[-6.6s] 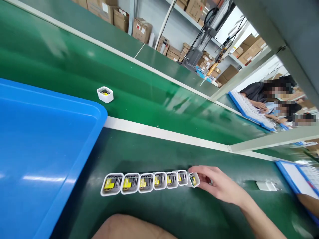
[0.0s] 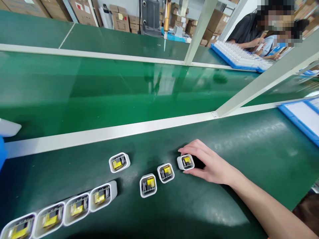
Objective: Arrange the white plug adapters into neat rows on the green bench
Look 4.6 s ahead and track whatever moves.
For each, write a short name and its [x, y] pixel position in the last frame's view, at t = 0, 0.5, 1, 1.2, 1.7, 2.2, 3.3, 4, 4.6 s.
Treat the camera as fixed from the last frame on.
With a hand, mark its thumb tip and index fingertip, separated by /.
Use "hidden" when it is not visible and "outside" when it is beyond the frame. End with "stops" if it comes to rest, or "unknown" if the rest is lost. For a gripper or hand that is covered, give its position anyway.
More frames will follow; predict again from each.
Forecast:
white plug adapter: [77, 208] [77, 208] [77, 208] [77, 208] [77, 208] hidden hidden [91, 226] outside
white plug adapter: [102, 197] [102, 197] [102, 197] [102, 197] [102, 197] hidden [109, 197] [113, 196] [113, 196]
white plug adapter: [120, 162] [120, 162] [120, 162] [123, 164] [128, 165] [135, 184] stops
white plug adapter: [148, 185] [148, 185] [151, 183] [152, 183] [154, 182] [155, 182] [154, 187] stops
white plug adapter: [166, 173] [166, 173] hidden hidden hidden [167, 180] stops
white plug adapter: [186, 162] [176, 175] hidden hidden hidden hidden [182, 177] stops
white plug adapter: [9, 127] [9, 127] [9, 127] [9, 127] [9, 127] [9, 127] [9, 127] [153, 137] outside
right hand: [185, 173]/[179, 153] [174, 192]/[167, 161] [149, 201]/[139, 189] [153, 195]/[143, 183] [154, 195]/[146, 180] [155, 195]/[149, 177] [142, 127]/[139, 110] [154, 145]/[148, 132] outside/[166, 225]

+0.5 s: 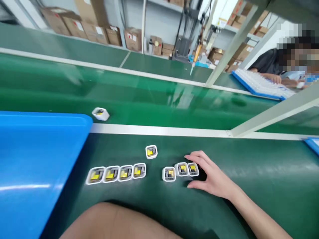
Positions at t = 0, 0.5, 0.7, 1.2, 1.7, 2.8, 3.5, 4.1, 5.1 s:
white plug adapter: [126, 173] [126, 173] [126, 173] [126, 173] hidden hidden [131, 186] [142, 238] [159, 228]
white plug adapter: [139, 171] [139, 171] [139, 171] [139, 171] hidden [143, 171] [146, 171] stops
white plug adapter: [152, 151] [152, 151] [152, 152] [156, 154] [161, 168] stops
white plug adapter: [169, 174] [171, 172] [172, 171] [174, 171] stops
white plug adapter: [101, 114] [101, 114] [101, 114] [101, 114] [101, 114] [101, 114] [182, 135] [193, 230] [178, 223]
right hand: [188, 185]/[186, 158] [171, 182]/[164, 172] [173, 179]/[167, 168] [174, 179]/[169, 167] [175, 179]/[172, 166] [170, 128]/[169, 115] [180, 142]/[177, 131] outside/[181, 204] [176, 227]/[176, 212]

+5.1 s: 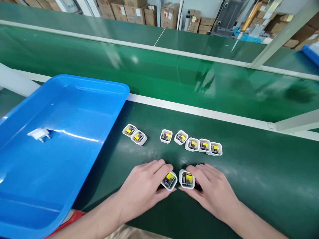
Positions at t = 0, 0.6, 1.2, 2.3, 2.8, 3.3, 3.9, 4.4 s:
white plug adapter: [130, 130] [130, 130] [130, 130] [130, 130] [139, 163] [148, 164] [159, 166] [159, 166]
white plug adapter: [139, 137] [139, 137] [139, 137] [139, 137] [152, 156] [172, 166] stops
white plug adapter: [169, 180] [173, 169] [178, 166] [183, 165] stops
white plug adapter: [187, 179] [192, 166] [192, 164] [191, 165] [191, 165] [197, 169] stops
left hand: [168, 184]/[171, 173] [171, 179]/[176, 158] [174, 173]/[184, 155] [144, 163]/[142, 132] [152, 162]/[159, 153] [180, 177]/[181, 162] [180, 145]/[185, 139] [169, 148]/[174, 141]
right hand: [184, 184]/[186, 174] [191, 170]/[190, 161] [191, 171]/[190, 157] [208, 172]/[205, 163] [215, 166]/[212, 159] [196, 178]/[194, 161] [202, 153]/[200, 139] [188, 150]/[184, 139]

